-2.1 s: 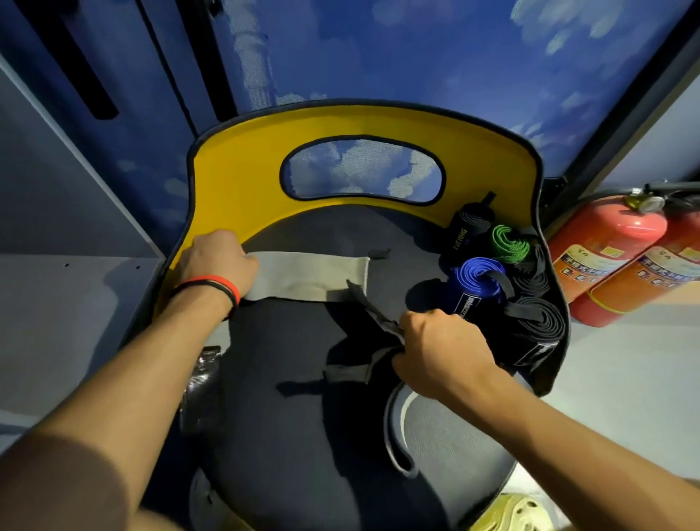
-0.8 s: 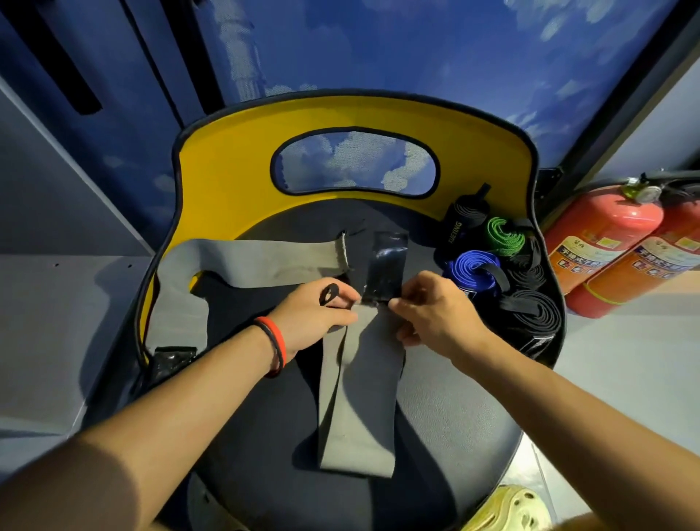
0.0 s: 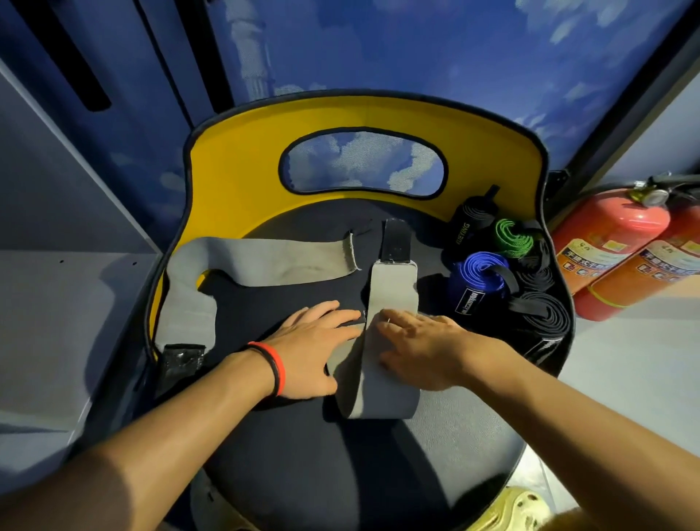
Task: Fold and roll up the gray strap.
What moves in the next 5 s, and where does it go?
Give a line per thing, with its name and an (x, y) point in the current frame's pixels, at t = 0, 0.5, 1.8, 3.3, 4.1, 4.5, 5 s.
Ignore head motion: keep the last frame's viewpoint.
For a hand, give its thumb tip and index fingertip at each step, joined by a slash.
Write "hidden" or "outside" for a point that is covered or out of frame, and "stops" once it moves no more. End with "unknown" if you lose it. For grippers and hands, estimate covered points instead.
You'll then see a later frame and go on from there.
gray strap with black tab: (381, 345) (391, 301) (377, 410) (383, 411) stops
gray strap with black tab: (232, 258) (232, 258) (224, 261) (266, 275) (339, 264) (354, 294) (332, 387)
left hand: (336, 378)/(364, 323) (354, 356)/(357, 346) (200, 351)/(195, 356) (207, 322)/(251, 293) (334, 266)/(330, 298) (336, 309)/(352, 314) (341, 336)/(344, 331)
right hand: (382, 351)/(377, 320) (384, 298)/(399, 309) (353, 372)/(350, 310) (324, 365)/(322, 328) (319, 321)/(322, 287) (385, 284)/(364, 283) (386, 274)/(371, 266)

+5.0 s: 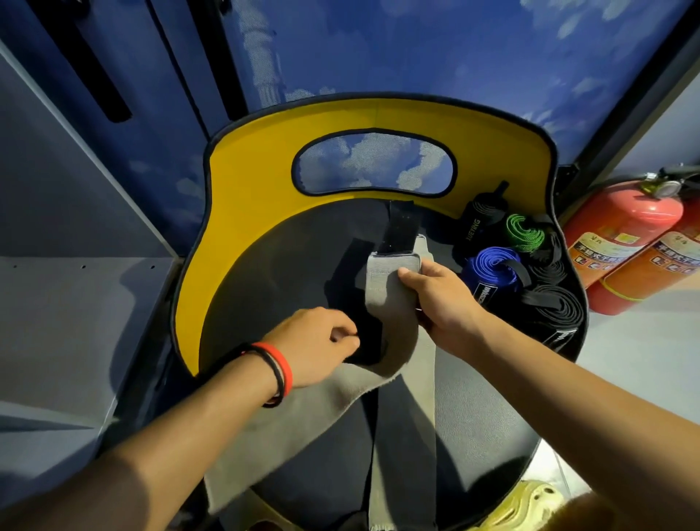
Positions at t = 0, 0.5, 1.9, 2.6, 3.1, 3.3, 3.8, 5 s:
gray strap with black tab: (406, 411) (405, 373) (412, 376) (388, 357) (387, 354) (388, 357) (395, 355) (432, 367)
gray strap with black tab: (350, 381) (330, 373) (320, 369) (314, 401) (315, 407) (318, 404) (325, 402) (396, 454)
left hand: (359, 331)/(361, 326) (336, 250)/(335, 246) (320, 248)/(312, 240) (349, 243)/(355, 230) (362, 246)/(364, 232) (370, 260)/(359, 232) (377, 262)/(380, 261) (380, 263)/(386, 269)
right hand: (400, 271)/(385, 263) (385, 255)/(385, 262) (386, 289)/(404, 264) (389, 241)/(386, 244) (394, 238)/(395, 246) (391, 238)/(402, 242) (398, 240)/(415, 237) (408, 259)/(404, 287)

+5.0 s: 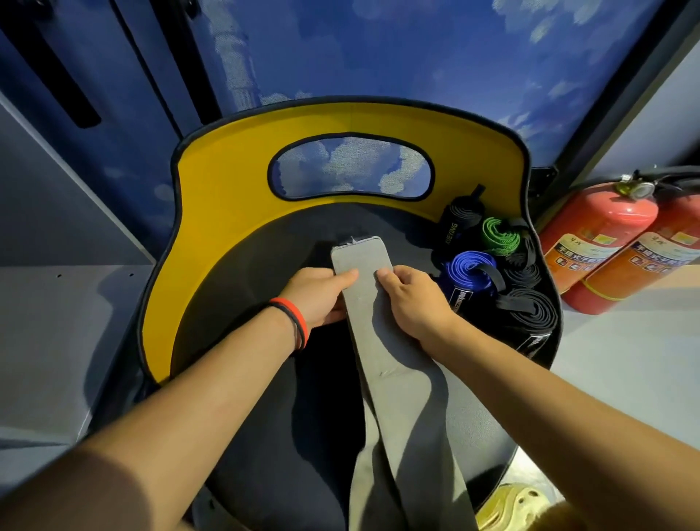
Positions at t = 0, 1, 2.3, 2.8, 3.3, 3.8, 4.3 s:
gray strap with black tab: (399, 378) (367, 365) (364, 379) (356, 352) (366, 369) (370, 375) (367, 381)
gray strap with black tab: (370, 465) (335, 420) (342, 475) (369, 484) (370, 481) (347, 473) (353, 477)
left hand: (354, 270)/(361, 276) (336, 248)/(335, 237) (343, 392)/(327, 354) (336, 387)/(340, 353) (352, 387)/(347, 362) (339, 446)/(349, 376) (354, 522)/(351, 419)
right hand: (382, 265)/(378, 294) (371, 321)/(366, 278) (361, 387)/(366, 349) (346, 383)/(357, 365) (396, 405)/(420, 420) (414, 441)/(416, 459) (415, 444)/(417, 463)

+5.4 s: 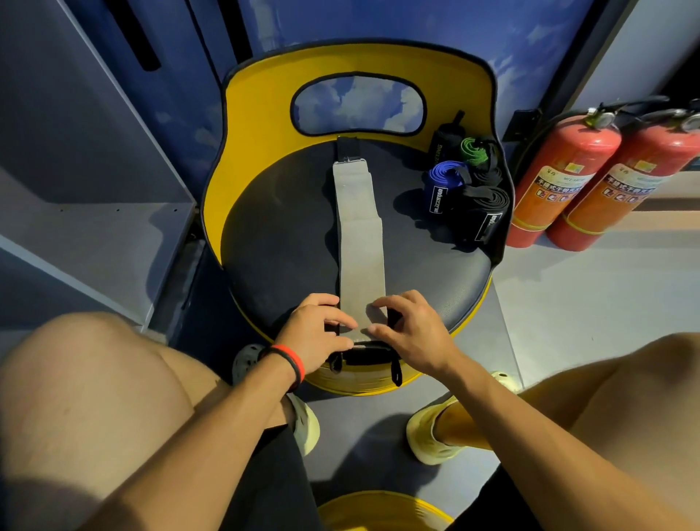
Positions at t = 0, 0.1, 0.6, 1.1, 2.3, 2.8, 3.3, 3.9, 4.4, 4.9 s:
gray strap with black tab: (361, 252) (362, 252) (360, 248) (364, 244) (361, 239) stops
left hand: (351, 340)/(358, 323) (351, 340)/(358, 332) (355, 346)/(355, 334) (356, 332)/(359, 325) (352, 314)/(353, 315) (351, 305)/(350, 311) (359, 322)/(352, 304) (361, 306)/(351, 321) (353, 284)/(341, 275) (347, 284)/(349, 282)
right hand: (369, 323)/(372, 307) (375, 327)/(374, 312) (378, 348)/(375, 334) (383, 333)/(375, 316) (386, 314)/(380, 308) (381, 313)/(377, 304) (380, 317)/(376, 305) (380, 320)/(379, 303) (380, 305)/(381, 299) (379, 307)/(372, 297)

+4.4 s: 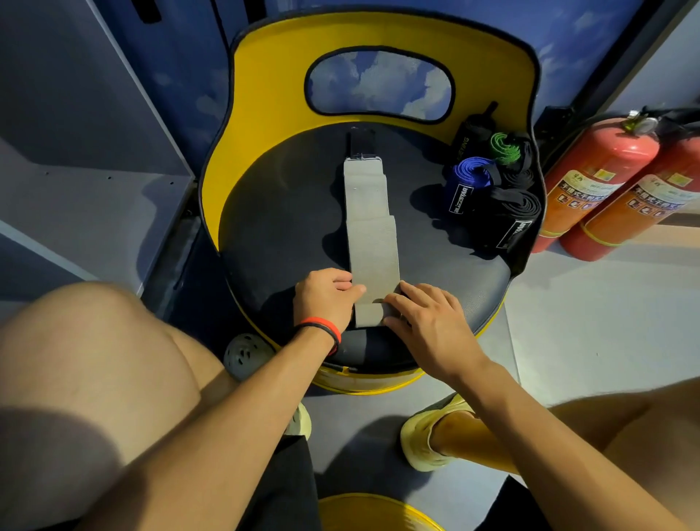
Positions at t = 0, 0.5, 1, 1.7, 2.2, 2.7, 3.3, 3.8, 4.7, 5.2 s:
gray strap with black tab: (372, 239) (371, 237) (370, 236) (377, 248) (380, 242) (380, 247) (379, 242) (379, 239) (380, 250) (385, 265)
left hand: (363, 285)/(350, 274) (356, 285)/(358, 282) (350, 286)/(359, 291) (368, 309)/(361, 308) (365, 273)/(355, 282) (372, 268)/(374, 253) (365, 269)/(356, 258) (379, 275)/(363, 274) (365, 268)/(357, 294) (366, 281)/(367, 287)
right hand: (392, 313)/(391, 304) (390, 314)/(383, 302) (382, 310)/(378, 294) (382, 301)/(381, 298) (389, 312)/(380, 293) (399, 324)/(380, 298) (389, 287)/(391, 274) (382, 271)/(404, 268) (397, 304)/(390, 276) (395, 306)/(389, 283)

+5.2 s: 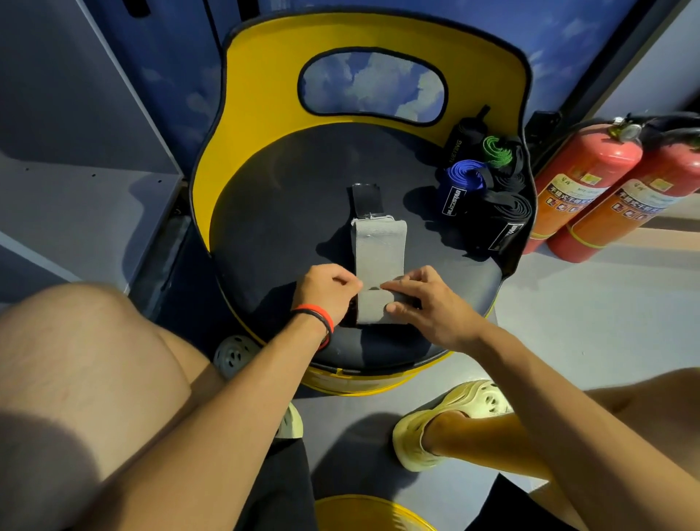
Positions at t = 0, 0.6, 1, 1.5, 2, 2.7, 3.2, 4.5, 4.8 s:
gray strap with black tab: (380, 266) (372, 259) (377, 265) (374, 262) (377, 269) (371, 268) (377, 273) (385, 284) (387, 277)
left hand: (360, 282)/(361, 288) (361, 285)/(357, 271) (375, 293)/(360, 283) (372, 270)/(352, 274) (369, 252)/(370, 236) (357, 259)/(348, 255) (354, 259)/(346, 287) (377, 268)/(365, 289) (379, 251)/(369, 260)
right hand: (390, 307)/(384, 285) (396, 274)/(400, 294) (384, 277)/(405, 294) (400, 314)/(387, 283) (394, 320)/(383, 280) (385, 294)/(377, 265) (392, 285)/(390, 282) (390, 262)/(408, 267) (392, 301)/(399, 259)

